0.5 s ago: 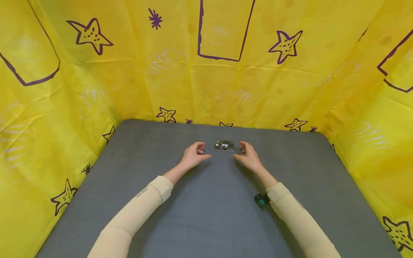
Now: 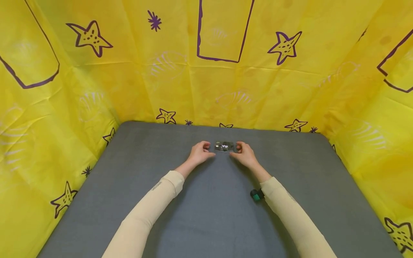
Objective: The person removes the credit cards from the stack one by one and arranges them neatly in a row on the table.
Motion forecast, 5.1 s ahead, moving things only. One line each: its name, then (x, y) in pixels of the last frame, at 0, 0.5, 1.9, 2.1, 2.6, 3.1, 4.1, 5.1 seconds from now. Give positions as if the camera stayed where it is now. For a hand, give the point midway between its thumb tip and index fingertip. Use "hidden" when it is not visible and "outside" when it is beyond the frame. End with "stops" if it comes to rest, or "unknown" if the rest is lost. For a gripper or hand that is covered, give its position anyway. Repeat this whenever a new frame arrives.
black VIP card: (224, 146) (224, 146) (224, 145) (224, 145) (224, 145) (224, 145) (214, 156) (189, 170)
left hand: (210, 149) (213, 148) (215, 146) (215, 146) (215, 146) (216, 146) (204, 156) (178, 172)
right hand: (232, 148) (230, 147) (229, 147) (229, 147) (229, 147) (230, 147) (220, 157) (196, 173)

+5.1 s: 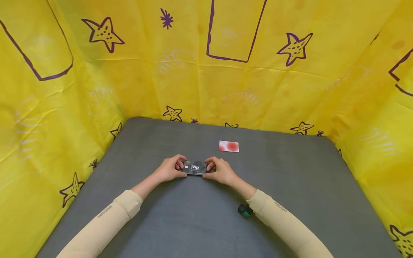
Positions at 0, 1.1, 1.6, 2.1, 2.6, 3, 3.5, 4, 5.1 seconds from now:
black VIP card: (194, 168) (162, 172) stops
left hand: (183, 169) (151, 174) (146, 171) (146, 171) (146, 171) (147, 170) (158, 170) (175, 169) (206, 163)
right hand: (201, 171) (169, 175) (164, 173) (164, 173) (164, 173) (166, 173) (172, 171) (182, 171) (216, 166)

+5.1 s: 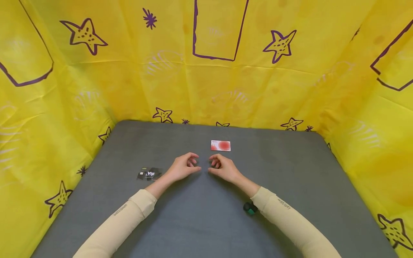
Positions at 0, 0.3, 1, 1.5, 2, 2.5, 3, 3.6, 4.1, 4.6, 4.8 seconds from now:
left hand: (197, 164) (202, 162) (210, 157) (210, 152) (210, 147) stops
right hand: (207, 166) (214, 163) (225, 158) (228, 152) (228, 149) stops

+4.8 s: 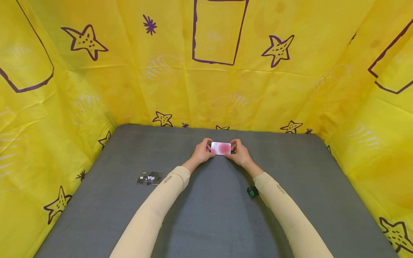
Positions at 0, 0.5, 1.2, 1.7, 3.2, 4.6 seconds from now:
red and white card: (221, 148) (220, 150) (215, 155) (210, 160) (186, 177) (173, 179)
left hand: (211, 149) (210, 151) (204, 155) (200, 160) (174, 179) (161, 181)
right hand: (226, 150) (225, 152) (221, 157) (217, 162) (194, 181) (180, 183)

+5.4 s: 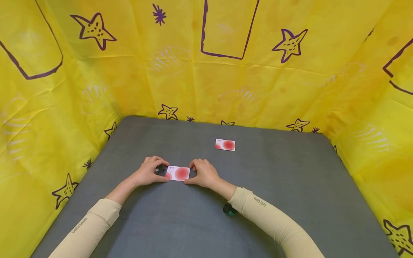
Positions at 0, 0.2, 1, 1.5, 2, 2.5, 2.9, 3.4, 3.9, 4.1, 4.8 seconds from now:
red and white card: (177, 173) (178, 174) (178, 174) (178, 174) (170, 169) stops
left hand: (165, 174) (165, 174) (165, 174) (168, 173) (178, 170) (190, 167) (199, 164) (209, 161) (216, 157) (217, 155) (217, 150)
right hand: (184, 177) (184, 177) (184, 177) (185, 175) (190, 171) (198, 169) (207, 167) (216, 164) (225, 158) (227, 156) (231, 150)

